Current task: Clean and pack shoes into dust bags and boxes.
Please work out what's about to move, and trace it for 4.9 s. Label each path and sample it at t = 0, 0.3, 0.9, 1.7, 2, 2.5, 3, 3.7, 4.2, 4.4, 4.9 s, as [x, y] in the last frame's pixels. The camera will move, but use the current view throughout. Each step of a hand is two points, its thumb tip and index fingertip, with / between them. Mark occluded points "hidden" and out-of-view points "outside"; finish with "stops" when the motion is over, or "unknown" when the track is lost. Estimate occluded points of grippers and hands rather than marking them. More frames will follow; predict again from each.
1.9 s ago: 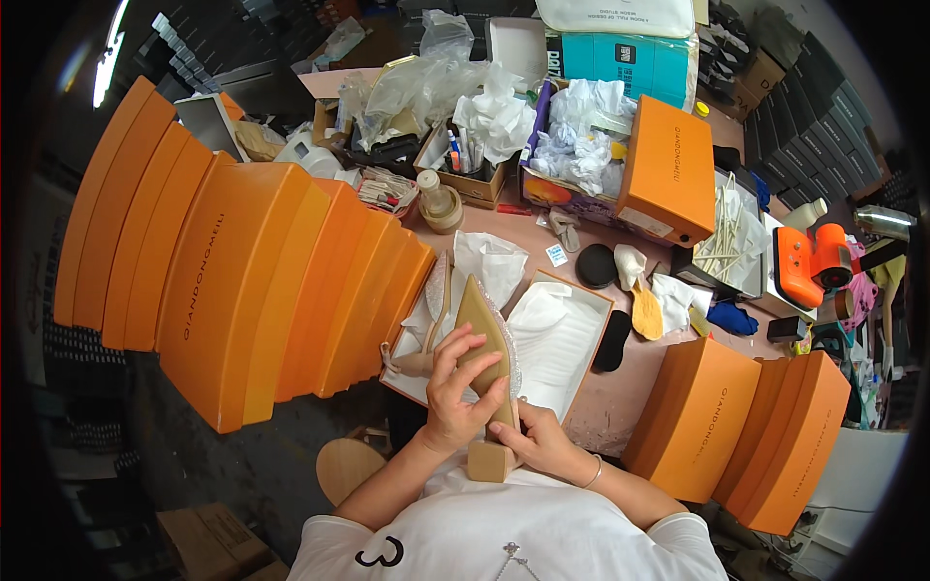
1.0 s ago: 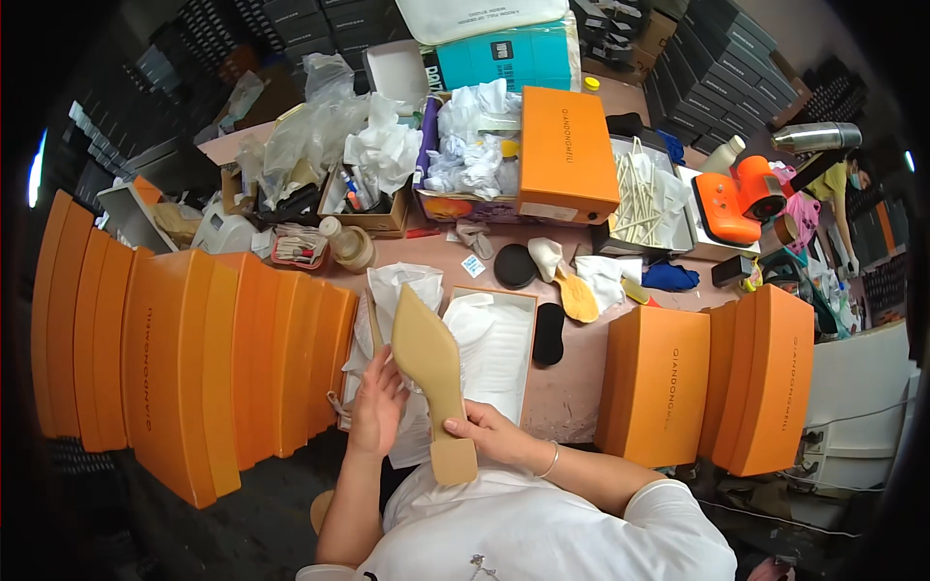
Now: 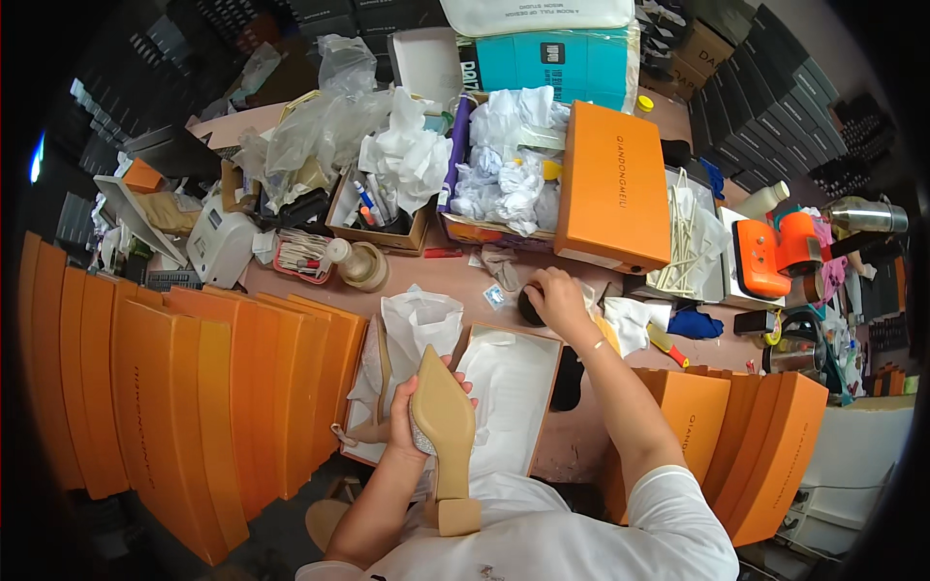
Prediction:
glittery pointed shoe with tan sole and block heel: [446, 431] [436, 433] [424, 451] [412, 432] [406, 431] [411, 429] [407, 437] [405, 433] [395, 441] [384, 443] [378, 469]
small grayish cleaning cloth: [500, 264] [504, 262] [472, 369] [385, 296] [371, 279] [371, 296] [368, 290] [352, 258] [421, 253] [394, 253] [388, 386]
clear plastic bottle with white cap: [352, 260] [352, 260] [352, 260] [352, 260] [348, 263] [351, 266] [349, 265] [356, 264] [382, 240] [352, 265] [351, 260]
left hand: [411, 376]/[447, 358] [399, 381]/[438, 359] [379, 401]/[422, 373] [365, 389]/[403, 366] [360, 392]/[395, 369] [367, 390]/[402, 368] [362, 396]/[396, 374] [361, 394]/[393, 371] [350, 400]/[381, 380] [340, 407]/[370, 381] [319, 435]/[349, 401]
right hand: [531, 296]/[534, 288] [517, 281]/[521, 277] [483, 336]/[477, 308] [370, 256]/[367, 253] [358, 241]/[358, 233] [363, 258]/[355, 241] [361, 250]/[353, 239] [364, 260]/[357, 238] [420, 219]/[436, 204] [361, 258]/[358, 239] [434, 421]/[432, 414]

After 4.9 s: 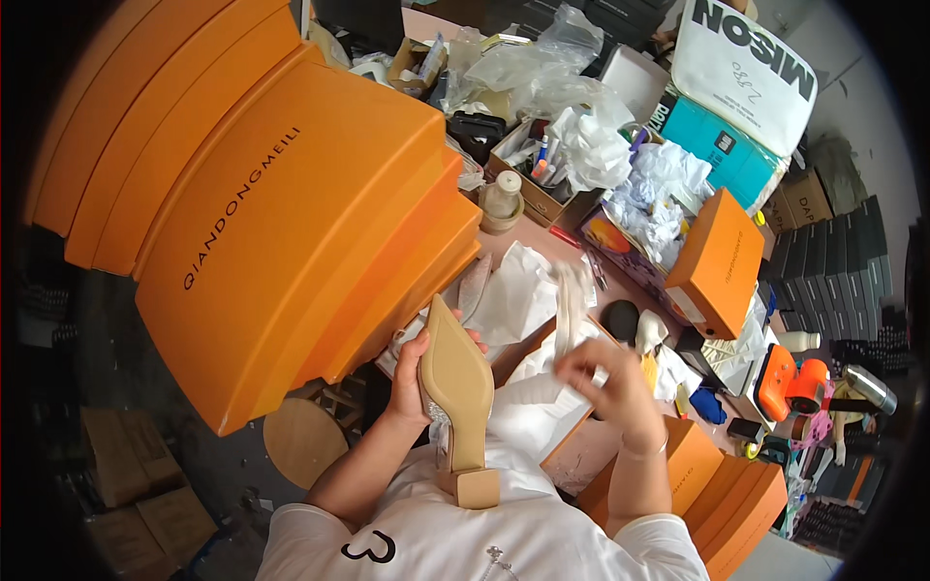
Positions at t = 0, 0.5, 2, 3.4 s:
glittery pointed shoe with tan sole and block heel: [461, 392] [486, 422] stops
small grayish cleaning cloth: [568, 312] [519, 419] [515, 410] [514, 427]
left hand: [422, 331]/[460, 313] [456, 361]/[496, 337] stops
right hand: [559, 366]/[559, 359] [518, 431]/[525, 421] [518, 426]/[524, 417] [519, 432]/[524, 424]

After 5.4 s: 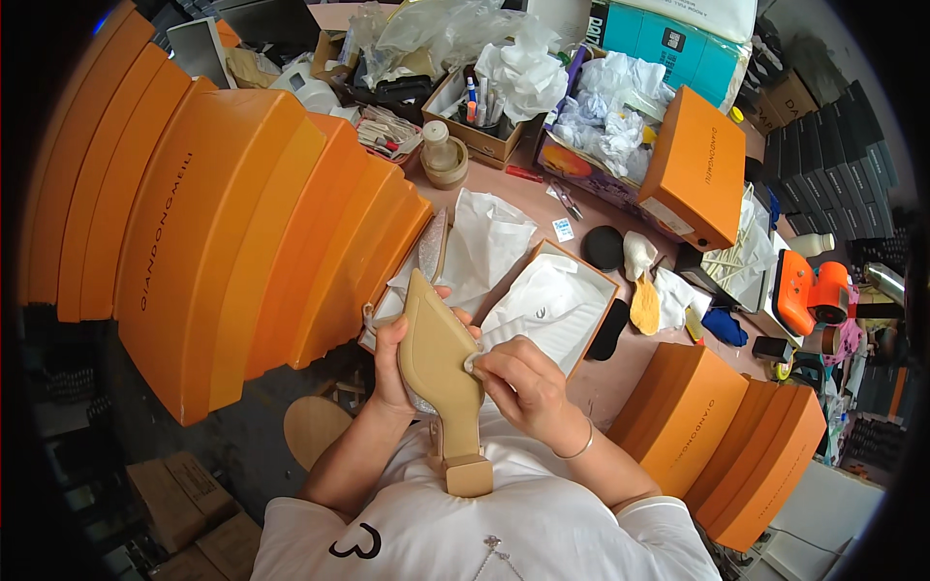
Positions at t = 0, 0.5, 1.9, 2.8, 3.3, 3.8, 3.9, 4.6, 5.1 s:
glittery pointed shoe with tan sole and block heel: [445, 372] [445, 375] [454, 380] [455, 375] [459, 382] [468, 381] [468, 377] [468, 360] [446, 358]
small grayish cleaning cloth: [472, 365] [476, 374] [468, 329] [470, 358] [479, 384] [475, 302] [505, 300] [542, 234] [591, 223]
left hand: [395, 315]/[444, 292] [395, 316]/[442, 292] [408, 316]/[453, 293] [406, 320]/[456, 290] [414, 324]/[461, 293] [428, 312]/[478, 289] [427, 314]/[478, 285] [430, 293]/[476, 273] [395, 288]/[445, 275]
right hand: [482, 382]/[482, 368] [481, 385]/[482, 373] [485, 340]/[489, 336] [487, 373]/[492, 363] [495, 383]/[501, 378] [506, 313]/[509, 311] [524, 301]/[527, 299] [581, 175]/[582, 165] [561, 296]/[560, 281]

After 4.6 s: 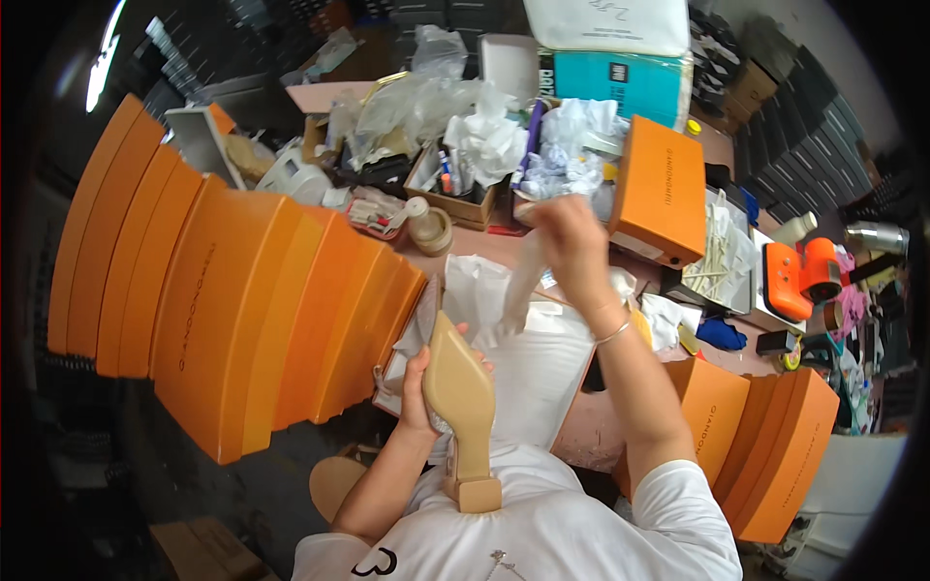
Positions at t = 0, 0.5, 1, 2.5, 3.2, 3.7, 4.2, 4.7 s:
glittery pointed shoe with tan sole and block heel: [462, 402] [444, 403] [428, 378] [500, 387] [478, 341] [505, 370] [471, 357] [539, 357]
small grayish cleaning cloth: [520, 283] [566, 265] stops
black oblong sponge: [594, 376] [594, 376] [594, 376] [499, 421] [595, 383] stops
left hand: [421, 348]/[461, 327] [392, 347]/[435, 332] [365, 322]/[408, 302] [462, 383]/[520, 394] [497, 385]/[504, 365] [503, 395]/[519, 387] [471, 370]/[480, 362] [448, 381]/[445, 353]
right hand: [537, 226]/[535, 217] [539, 336]/[537, 323] [493, 486]/[474, 403] [530, 442]/[507, 430] [517, 439]/[519, 382] [533, 421]/[497, 406] [516, 452]/[521, 406] [520, 438]/[545, 371]

